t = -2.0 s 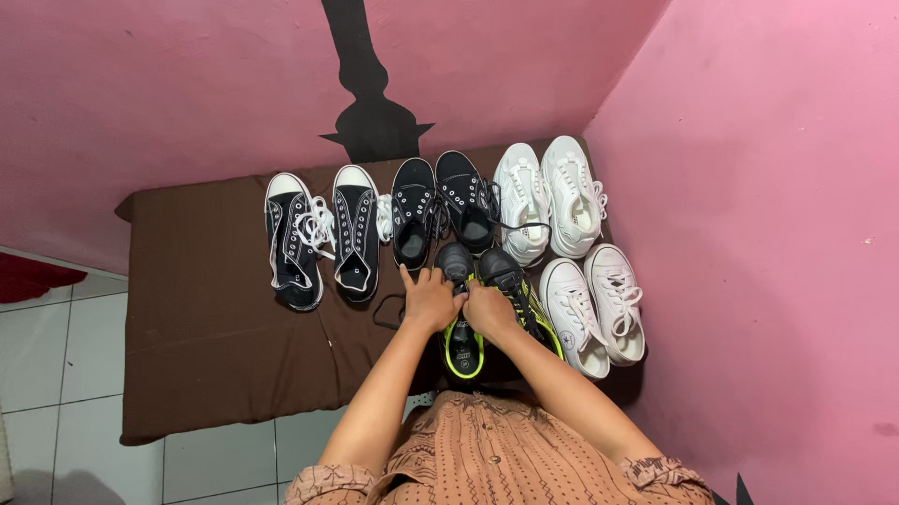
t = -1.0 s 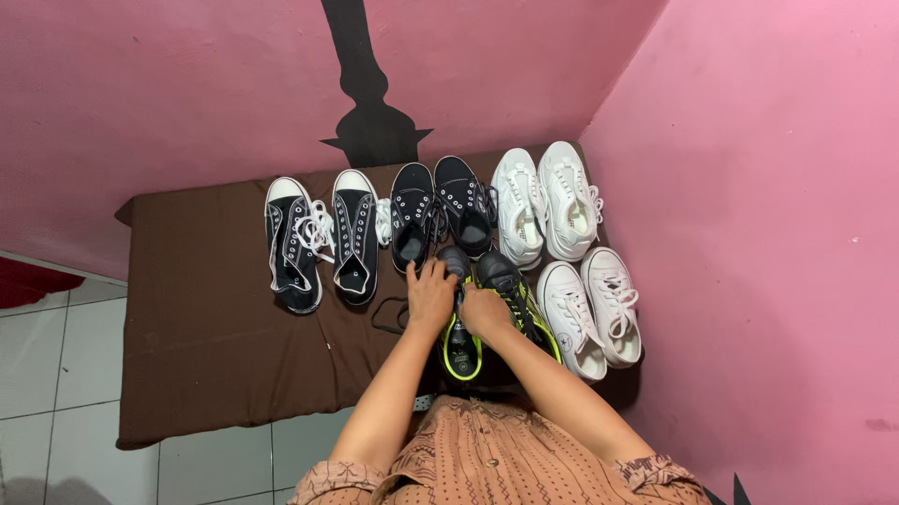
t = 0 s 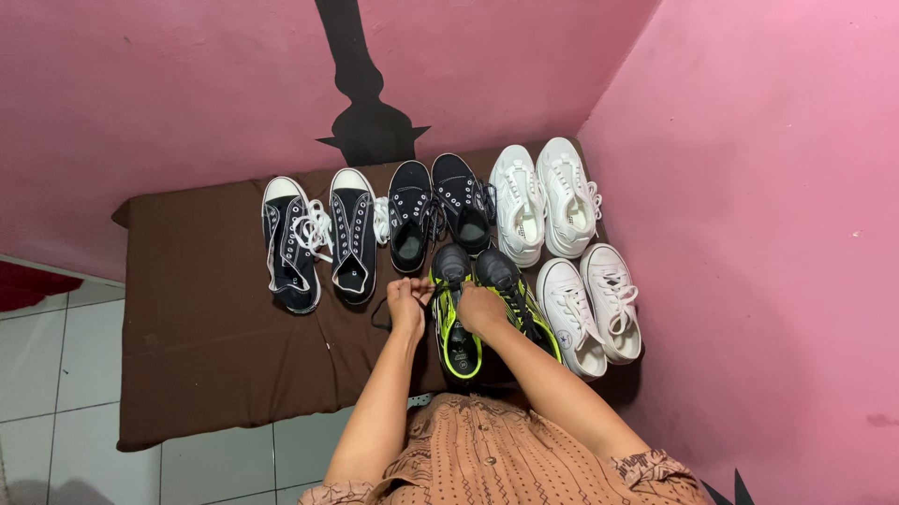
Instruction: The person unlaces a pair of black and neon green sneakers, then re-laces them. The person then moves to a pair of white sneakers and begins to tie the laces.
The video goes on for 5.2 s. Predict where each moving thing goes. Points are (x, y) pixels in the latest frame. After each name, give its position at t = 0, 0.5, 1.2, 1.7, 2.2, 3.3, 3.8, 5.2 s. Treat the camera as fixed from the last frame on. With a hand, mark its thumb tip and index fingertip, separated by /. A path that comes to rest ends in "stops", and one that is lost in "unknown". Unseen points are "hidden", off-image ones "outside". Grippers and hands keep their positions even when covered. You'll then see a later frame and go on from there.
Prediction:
left hand: (410, 276)/(410, 276) (446, 295)/(442, 289) (432, 303)/(434, 288) (417, 319)/(399, 306) (444, 304)/(431, 287) stops
right hand: (471, 300)/(471, 292) (468, 297)/(477, 285) (449, 294)/(452, 281) (452, 291)/(449, 284) (464, 272)/(465, 269) (487, 263)/(488, 268) (453, 289)/(449, 282) (458, 281)/(458, 277)

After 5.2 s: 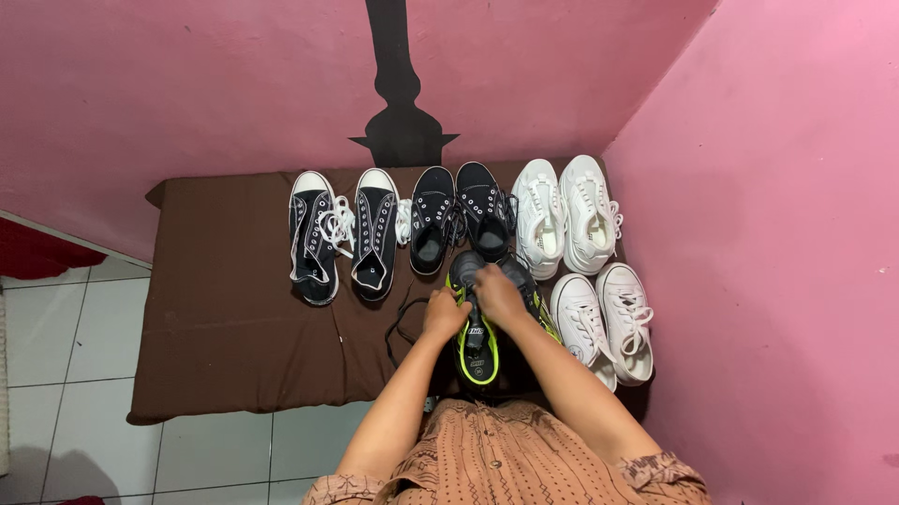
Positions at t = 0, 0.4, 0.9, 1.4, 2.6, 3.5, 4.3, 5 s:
left hand: (468, 305)/(452, 293) (469, 306)/(453, 292) (468, 305)/(450, 289) (478, 296)/(469, 285) (469, 290)/(468, 287) (469, 274)/(470, 280) (473, 283)/(470, 278) (486, 292)/(473, 298)
right hand: (481, 287)/(481, 283) (490, 291)/(493, 273) (504, 274)/(515, 267) (488, 311)/(492, 305) (525, 273)/(561, 238) (492, 296)/(489, 278) (532, 265)/(540, 260) (479, 310)/(493, 296)

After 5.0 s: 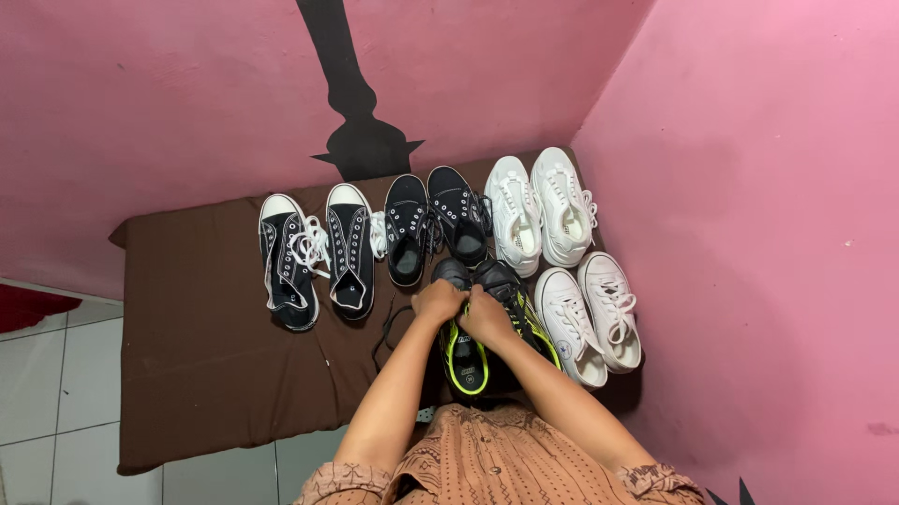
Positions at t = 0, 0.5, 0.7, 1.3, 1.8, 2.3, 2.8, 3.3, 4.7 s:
black shoelace: (392, 327) (426, 295) (394, 321) (434, 287) (394, 320) (396, 326) (393, 327) (422, 304) (514, 266)
left hand: (467, 292)/(455, 300) (417, 265)/(418, 272) (446, 285)/(444, 279) (445, 291)/(433, 284) (441, 285)/(441, 294) (457, 292)/(454, 288) (446, 292)/(445, 294) (413, 307)/(402, 301) (454, 308)/(444, 288)
right hand: (461, 311)/(474, 296) (479, 302)/(485, 294) (473, 302)/(481, 294) (473, 301)/(481, 291) (467, 302)/(477, 289) (464, 300)/(470, 283) (462, 299)/(468, 284) (463, 298)/(459, 286) (470, 295)/(475, 280)

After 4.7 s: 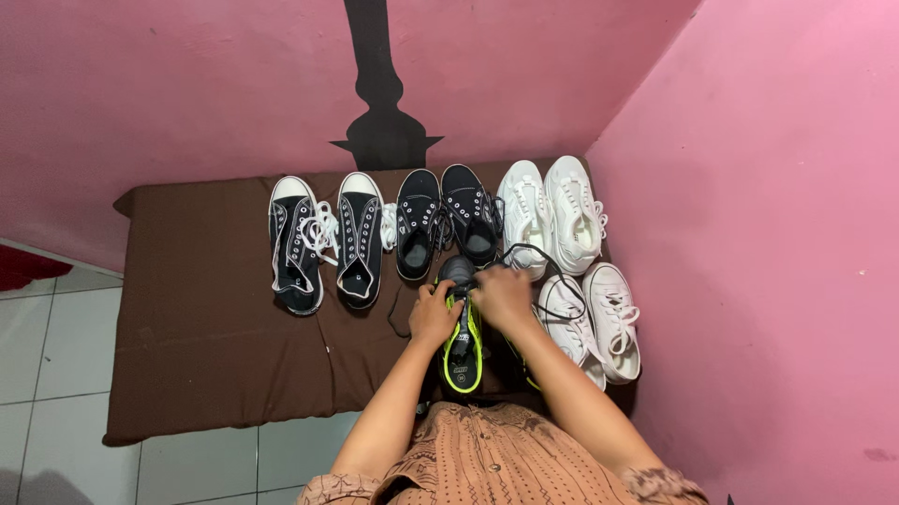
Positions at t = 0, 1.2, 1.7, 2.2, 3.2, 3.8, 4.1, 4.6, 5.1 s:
black shoelace: (523, 269) (520, 269) (525, 269) (522, 269) (493, 269) (499, 269) (504, 269) (501, 270) (445, 299)
left hand: (460, 306)/(450, 285) (458, 298)/(448, 281) (460, 299)/(451, 282) (471, 296)/(458, 269) (359, 279)/(368, 278) (437, 302)/(435, 306) (450, 270)/(457, 286) (476, 297)/(482, 307) (420, 254)/(435, 263)
right hand: (477, 294)/(482, 279) (499, 272)/(502, 279) (469, 296)/(480, 284) (506, 276)/(512, 282) (525, 272)/(527, 280) (489, 287)/(493, 293) (477, 282)/(484, 286) (485, 301)/(489, 309) (463, 334)/(478, 343)

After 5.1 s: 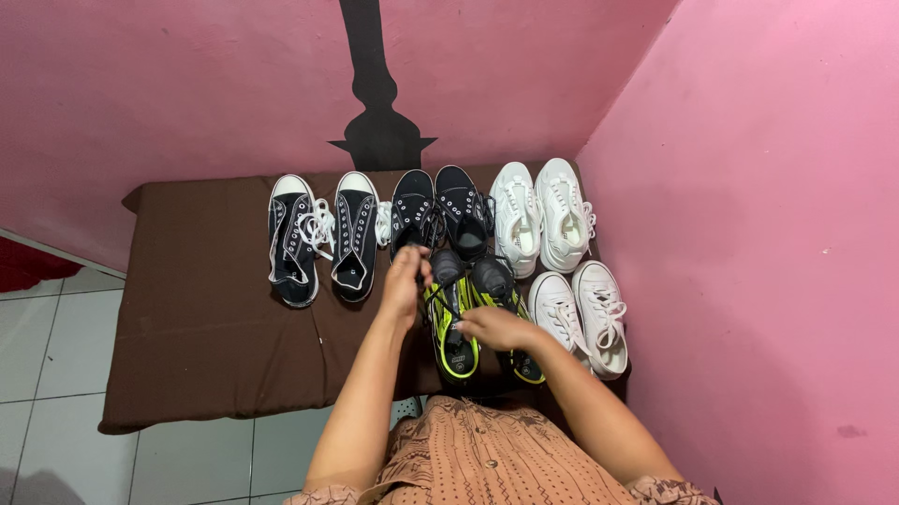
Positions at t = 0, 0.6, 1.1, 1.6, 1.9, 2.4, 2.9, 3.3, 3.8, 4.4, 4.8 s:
black and neon green sneaker: (454, 317) (454, 317) (454, 317) (454, 317) (454, 317) (454, 317) (448, 305) (434, 302) (441, 303) (449, 295) (449, 295)
black and neon green sneaker: (506, 316) (506, 316) (506, 316) (506, 316) (506, 316) (506, 316) (506, 316) (506, 316) (510, 295) (514, 295) (504, 291)
black shoelace: (438, 292) (438, 293) (455, 280) (480, 267) (437, 275) (478, 272) (477, 296) (468, 286) stops
black shoelace: (504, 302) (504, 302) (504, 302) (504, 302) (504, 302) (504, 302) (504, 302) (504, 302) (504, 302) (552, 266) (544, 252)
left hand: (414, 248)/(428, 257) (420, 254)/(432, 260) (447, 257)/(463, 262) (472, 275)/(480, 283) (421, 242)/(437, 244) (484, 266)/(471, 259) (450, 322)/(426, 288) (424, 325)/(412, 288) (444, 320)/(423, 288) (506, 325)/(498, 307) (490, 307)/(483, 299)
right hand: (456, 327)/(470, 335) (452, 329)/(460, 341) (468, 279)/(466, 289) (482, 252)/(485, 265) (454, 314)/(462, 324) (478, 257)/(477, 262) (478, 305)/(474, 295) (463, 292)/(468, 276) (535, 330)/(516, 294) (514, 316)/(516, 297) (505, 308)/(498, 292)

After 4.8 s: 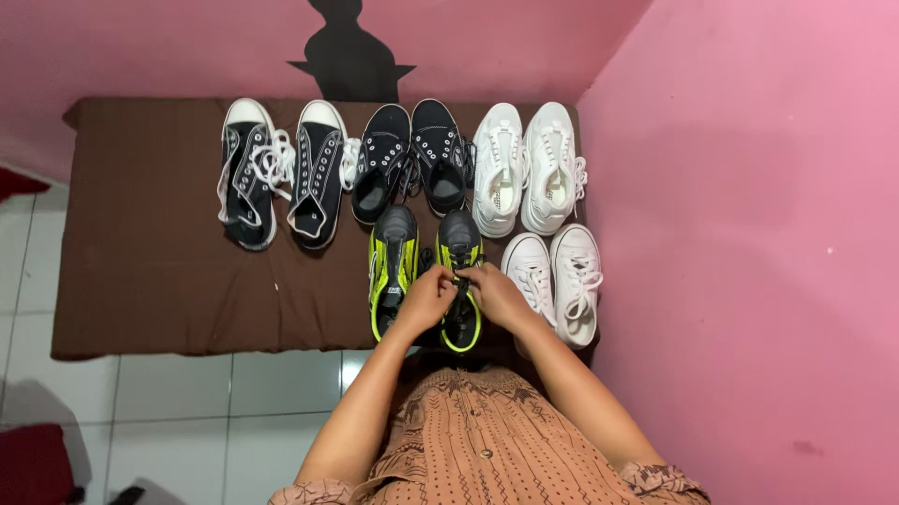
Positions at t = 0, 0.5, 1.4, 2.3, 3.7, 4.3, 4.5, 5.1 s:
left hand: (455, 289)/(448, 281) (460, 297)/(453, 288) (468, 307)/(462, 289) (419, 253)/(401, 227) (442, 268)/(437, 255) (419, 255)/(406, 247) (444, 286)/(438, 269) (458, 295)/(453, 289)
right hand: (471, 291)/(463, 273) (471, 269)/(474, 266) (481, 272)/(481, 272) (498, 267)/(505, 247) (474, 275)/(474, 284) (465, 310)/(472, 293) (472, 297)/(473, 290) (465, 304)/(468, 295)

